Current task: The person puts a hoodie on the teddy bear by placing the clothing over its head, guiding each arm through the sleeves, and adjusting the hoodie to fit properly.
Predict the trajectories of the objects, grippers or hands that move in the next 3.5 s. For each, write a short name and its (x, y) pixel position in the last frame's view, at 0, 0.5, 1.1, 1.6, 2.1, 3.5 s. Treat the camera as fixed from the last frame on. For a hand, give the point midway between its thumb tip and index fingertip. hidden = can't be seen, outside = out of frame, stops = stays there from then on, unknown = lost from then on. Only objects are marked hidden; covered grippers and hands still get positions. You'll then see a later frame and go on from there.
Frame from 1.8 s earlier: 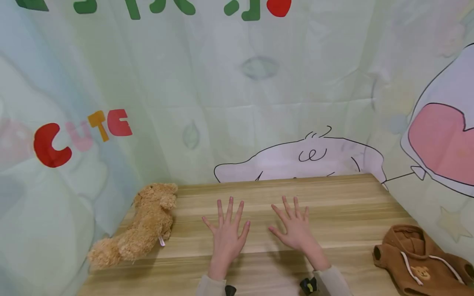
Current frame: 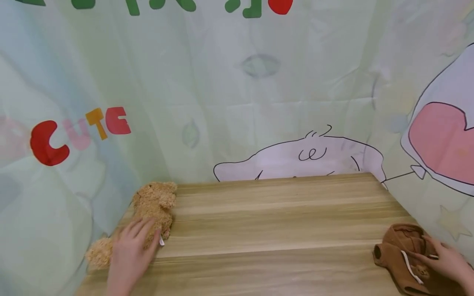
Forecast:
tan plush teddy bear: (148, 220) (148, 223) (151, 220) (224, 224) (272, 239) (270, 246)
small brown hoodie: (417, 265) (399, 261) (377, 257) (341, 209) (293, 194) (273, 207)
left hand: (156, 221) (116, 229) (150, 227) (215, 233) (255, 246) (251, 199)

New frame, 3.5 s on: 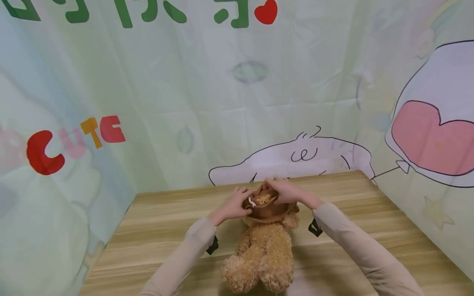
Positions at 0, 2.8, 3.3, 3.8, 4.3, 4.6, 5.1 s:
tan plush teddy bear: (267, 245) (282, 237) (282, 242) (283, 240) (279, 243) (279, 246) (275, 250)
small brown hoodie: (267, 206) (261, 190) (259, 187) (261, 190) (262, 194) stops
left hand: (246, 201) (239, 193) (237, 192) unknown
right hand: (260, 196) (262, 190) (263, 187) (266, 192) (269, 199) (269, 201) (271, 206)

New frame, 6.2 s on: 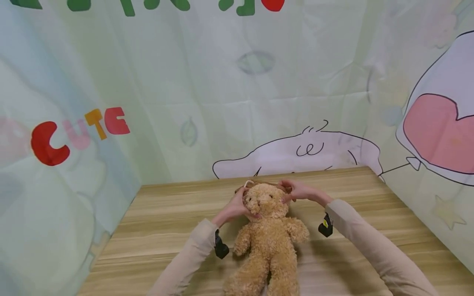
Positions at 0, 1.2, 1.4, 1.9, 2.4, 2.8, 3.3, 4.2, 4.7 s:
tan plush teddy bear: (270, 237) (273, 233) (272, 231) (271, 234) (273, 230) (273, 231) (276, 231) stops
small brown hoodie: (265, 183) (262, 179) (259, 181) (256, 182) (256, 179) (255, 179) (257, 178) (263, 179) (264, 180)
left hand: (245, 200) (246, 199) (244, 202) (238, 196) (234, 192) (231, 189) (231, 189) (234, 187) (239, 185)
right hand: (270, 195) (272, 190) (269, 191) (268, 190) (274, 180) (271, 178) (275, 183) (280, 178) (275, 175)

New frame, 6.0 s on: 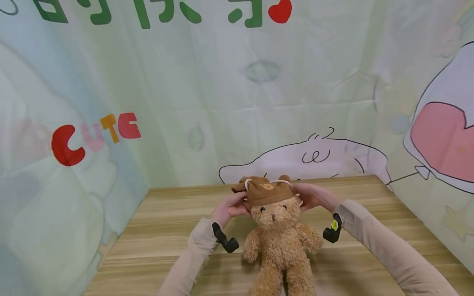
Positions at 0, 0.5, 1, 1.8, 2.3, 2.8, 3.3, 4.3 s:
small brown hoodie: (267, 190) (265, 188) (267, 191) (261, 191) (251, 196) (250, 199) (257, 190) (266, 191)
left hand: (244, 192) (245, 196) (246, 197) (245, 205) (247, 204) (250, 205) (254, 207) (250, 209)
right hand: (276, 193) (276, 199) (283, 196) (280, 199) (279, 203) (278, 203) (278, 204) (273, 206)

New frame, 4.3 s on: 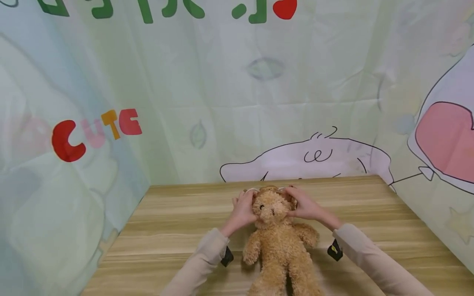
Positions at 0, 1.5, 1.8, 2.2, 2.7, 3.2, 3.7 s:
tan plush teddy bear: (280, 243) (281, 247) (281, 245) (280, 235) (271, 246) (268, 252) (273, 250)
small brown hoodie: (267, 190) (271, 206) (270, 205) (269, 195) (264, 197) (264, 201) (265, 197)
left hand: (251, 207) (250, 219) (249, 219) (246, 203) (246, 209) stops
right hand: (274, 205) (281, 217) (281, 216) (278, 208) (273, 207) (274, 209) (277, 203)

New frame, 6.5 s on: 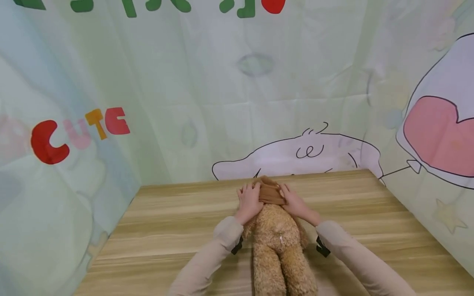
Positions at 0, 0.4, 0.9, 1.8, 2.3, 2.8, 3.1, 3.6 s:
tan plush teddy bear: (277, 234) (273, 234) (270, 238) (269, 231) (269, 228) (263, 232) (258, 232) (253, 241)
left hand: (253, 192) (248, 195) (247, 196) (243, 199) (243, 198) (241, 201) (237, 201) (247, 203)
right hand: (269, 193) (263, 195) (262, 199) (270, 200) (273, 202) (266, 203) (265, 201) (266, 206)

